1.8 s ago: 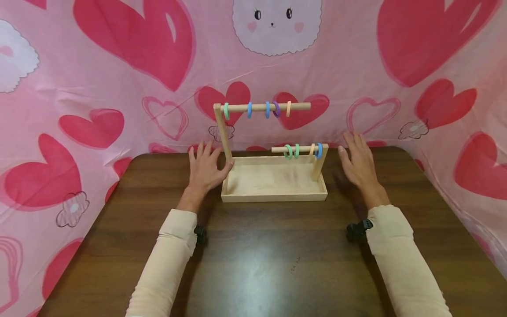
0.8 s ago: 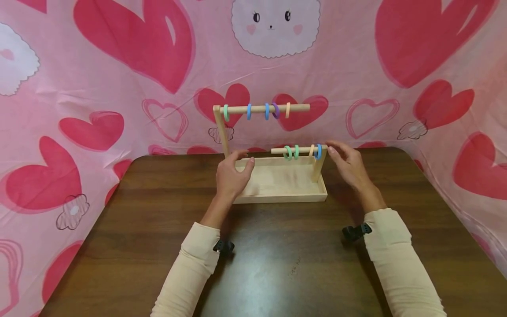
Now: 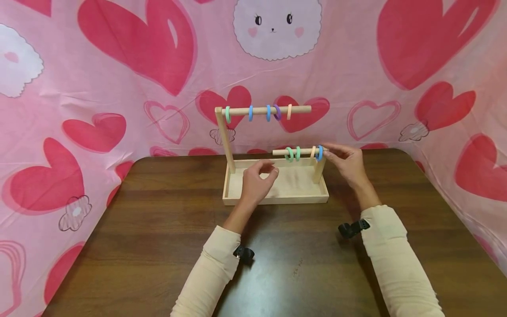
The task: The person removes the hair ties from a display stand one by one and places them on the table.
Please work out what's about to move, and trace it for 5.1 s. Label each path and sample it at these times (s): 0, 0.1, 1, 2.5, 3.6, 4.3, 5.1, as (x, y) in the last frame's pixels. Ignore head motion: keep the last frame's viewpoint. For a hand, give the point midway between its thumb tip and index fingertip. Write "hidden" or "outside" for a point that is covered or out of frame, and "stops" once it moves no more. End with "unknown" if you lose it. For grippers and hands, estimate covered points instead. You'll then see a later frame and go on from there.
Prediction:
green hair tie: (289, 154) (289, 154) (289, 154) (288, 154) (284, 153) (280, 153) (273, 154)
left hand: (277, 166) (279, 167) (290, 163) (292, 162) (287, 160) (281, 159) (273, 159)

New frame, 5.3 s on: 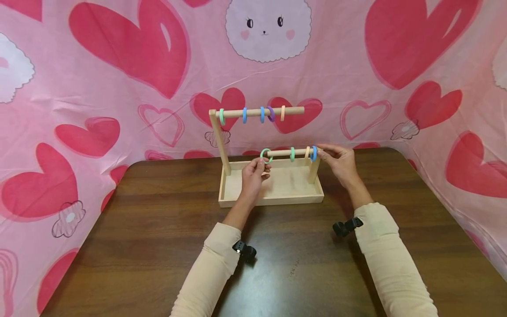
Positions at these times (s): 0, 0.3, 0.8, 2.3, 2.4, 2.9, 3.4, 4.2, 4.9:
green hair tie: (266, 156) (265, 157) (262, 159) (267, 180) (268, 183) (287, 200) (302, 212) stops
left hand: (266, 160) (265, 160) (261, 163) (263, 184) (264, 186) (283, 203) (301, 215) (301, 217) (292, 213)

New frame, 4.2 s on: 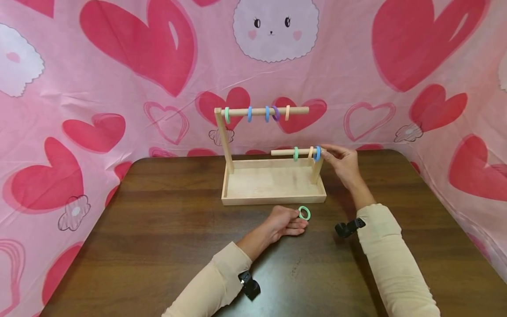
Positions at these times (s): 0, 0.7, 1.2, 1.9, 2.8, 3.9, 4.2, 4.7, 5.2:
left hand: (304, 217) (295, 212) (293, 198) (293, 177) (291, 168) (298, 162) stops

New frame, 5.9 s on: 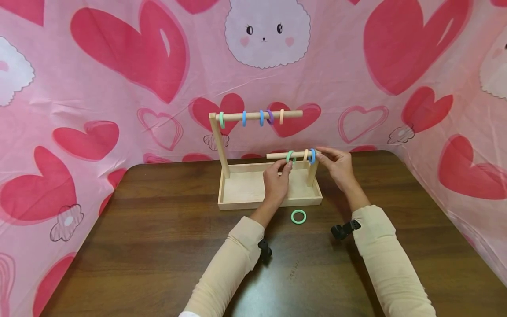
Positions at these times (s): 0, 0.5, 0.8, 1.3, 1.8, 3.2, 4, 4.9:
green hair tie: (289, 157) (289, 157) (286, 157) (283, 158) (282, 158) (268, 158) (267, 160) (263, 160)
left hand: (292, 162) (290, 162) (286, 162) (284, 163) (282, 163) (272, 161) (268, 164) (263, 162)

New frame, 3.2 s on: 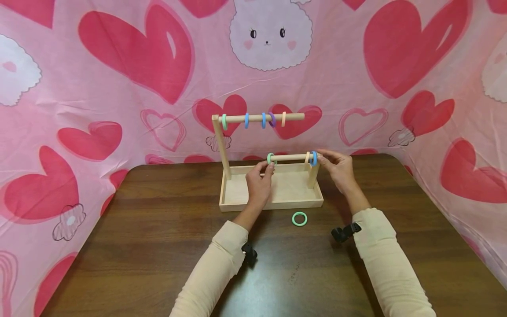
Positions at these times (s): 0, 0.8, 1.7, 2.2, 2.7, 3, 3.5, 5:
green hair tie: (270, 159) (269, 161) (265, 161) (261, 163) (265, 168) (270, 172) (276, 178) (283, 210)
left hand: (274, 163) (270, 166) (265, 164) (261, 166) (265, 171) (269, 176) (274, 183) (281, 212)

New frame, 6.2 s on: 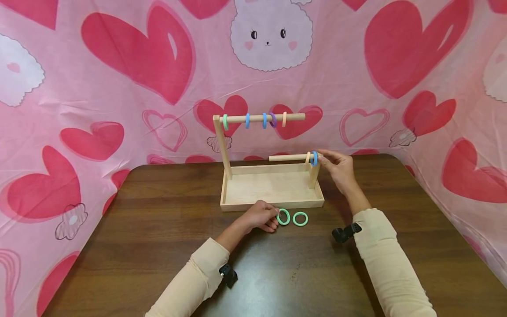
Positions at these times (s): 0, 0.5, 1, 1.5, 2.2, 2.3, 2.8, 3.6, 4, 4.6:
left hand: (281, 218) (279, 216) (276, 215) (279, 208) (293, 191) (294, 189) (295, 177) (310, 167) (315, 165) (315, 165)

